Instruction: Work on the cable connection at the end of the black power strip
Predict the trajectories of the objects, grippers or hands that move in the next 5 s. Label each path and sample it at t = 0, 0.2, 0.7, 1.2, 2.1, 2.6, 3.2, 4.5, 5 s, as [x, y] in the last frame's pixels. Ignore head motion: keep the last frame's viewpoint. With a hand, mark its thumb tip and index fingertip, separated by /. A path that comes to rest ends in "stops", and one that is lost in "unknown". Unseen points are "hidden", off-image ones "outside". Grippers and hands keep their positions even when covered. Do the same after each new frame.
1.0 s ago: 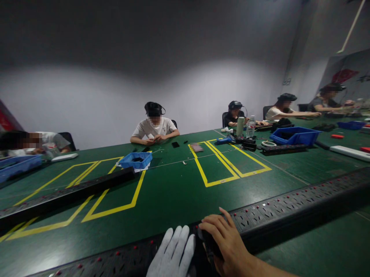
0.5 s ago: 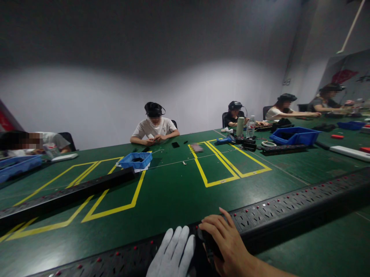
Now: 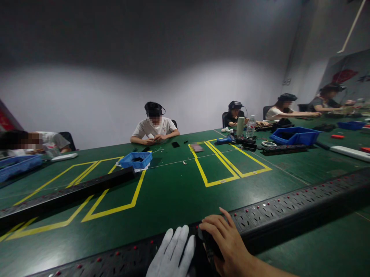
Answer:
black power plug with cable: [207, 240] [207, 240] [207, 240] [206, 240] [190, 238] [186, 231] [180, 250] [184, 242] [188, 241]
long black power strip: [237, 229] [237, 229] [237, 229] [237, 229] [227, 240] [226, 240] [220, 237] [218, 234] [219, 232]
left hand: [189, 259]/[194, 238] [188, 258]/[194, 238] [187, 257]/[194, 238] [186, 257]/[179, 227] [183, 254]/[173, 229] [183, 255]/[173, 228] [179, 253]/[174, 227] [185, 256]/[173, 225] [186, 259]/[174, 225]
right hand: [217, 249]/[200, 228] [216, 247]/[200, 227] [216, 248]/[199, 227] [213, 247]/[199, 228] [185, 247]/[182, 230] [182, 236]/[175, 226] [183, 261]/[173, 249] [186, 251]/[178, 239] [198, 252]/[183, 235]

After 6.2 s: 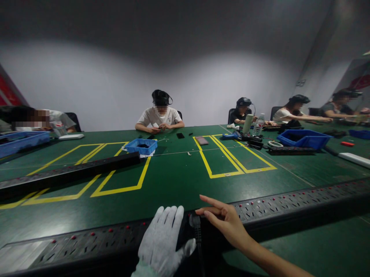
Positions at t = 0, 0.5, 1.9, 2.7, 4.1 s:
right hand: [204, 211]/[200, 194] [208, 213]/[199, 196] [208, 235]/[194, 220] [202, 262]/[191, 250] [202, 268]/[191, 252]

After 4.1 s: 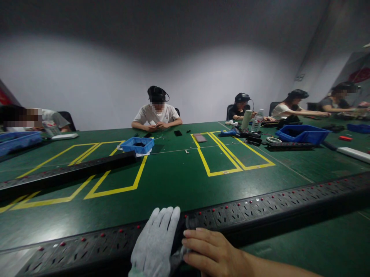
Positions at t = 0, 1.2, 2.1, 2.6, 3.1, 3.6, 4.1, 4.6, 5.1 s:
right hand: [198, 275]/[186, 257] outside/[187, 258] [199, 263]/[187, 257] [199, 275]/[187, 258] outside/[186, 257] outside/[187, 259] outside/[186, 258] outside/[186, 259] [198, 275]/[187, 258]

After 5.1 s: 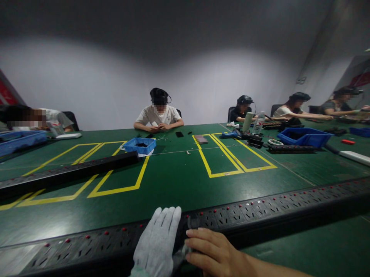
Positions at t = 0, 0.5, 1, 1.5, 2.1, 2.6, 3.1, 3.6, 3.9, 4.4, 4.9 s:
black power plug with cable: [193, 224] [192, 224] [192, 224] [192, 225] [190, 230] [189, 209] [176, 216] [171, 232] [173, 233] [174, 233] [177, 222]
long black power strip: [226, 219] [226, 219] [226, 219] [226, 219] [236, 232] [235, 227] [228, 224] [225, 225] [224, 228] [225, 230] [230, 223]
left hand: [185, 239]/[180, 211] [184, 237]/[180, 211] [184, 239]/[180, 211] [182, 234]/[180, 210] [186, 245]/[179, 216] [191, 243]/[175, 211] [189, 239]/[174, 209] [175, 230]/[171, 210] [166, 236]/[167, 211] [167, 234]/[169, 212] [166, 224]/[173, 208]
right hand: [201, 273]/[189, 256] outside/[189, 258] outside/[189, 257] [199, 268]/[190, 259] [196, 263]/[185, 254] [192, 217]/[182, 208] [172, 211]/[168, 204] [174, 237]/[163, 231] [172, 268]/[166, 257] [182, 274]/[170, 259] outside/[170, 266]

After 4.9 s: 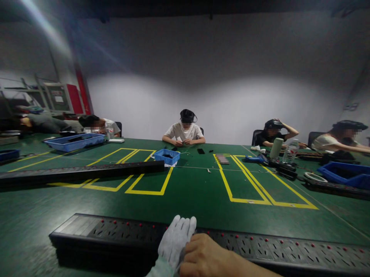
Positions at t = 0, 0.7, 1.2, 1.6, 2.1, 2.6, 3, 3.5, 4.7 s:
black power plug with cable: [199, 235] [199, 235] [206, 237] [212, 239] [219, 241] stops
long black power strip: [253, 252] [250, 246] [262, 248] stops
left hand: [188, 233]/[196, 220] [191, 237]/[199, 221] [207, 259]/[207, 227] [211, 259]/[207, 225] [212, 253]/[208, 223] stops
right hand: outside/[190, 276] [186, 271]/[198, 275] unknown

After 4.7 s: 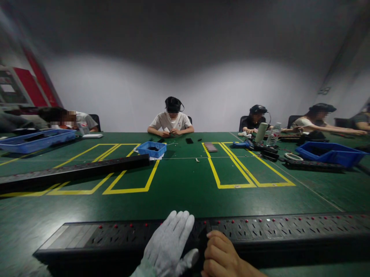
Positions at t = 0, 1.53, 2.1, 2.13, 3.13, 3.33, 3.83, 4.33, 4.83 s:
right hand: [206, 267]/[209, 272] outside outside outside outside outside outside outside outside

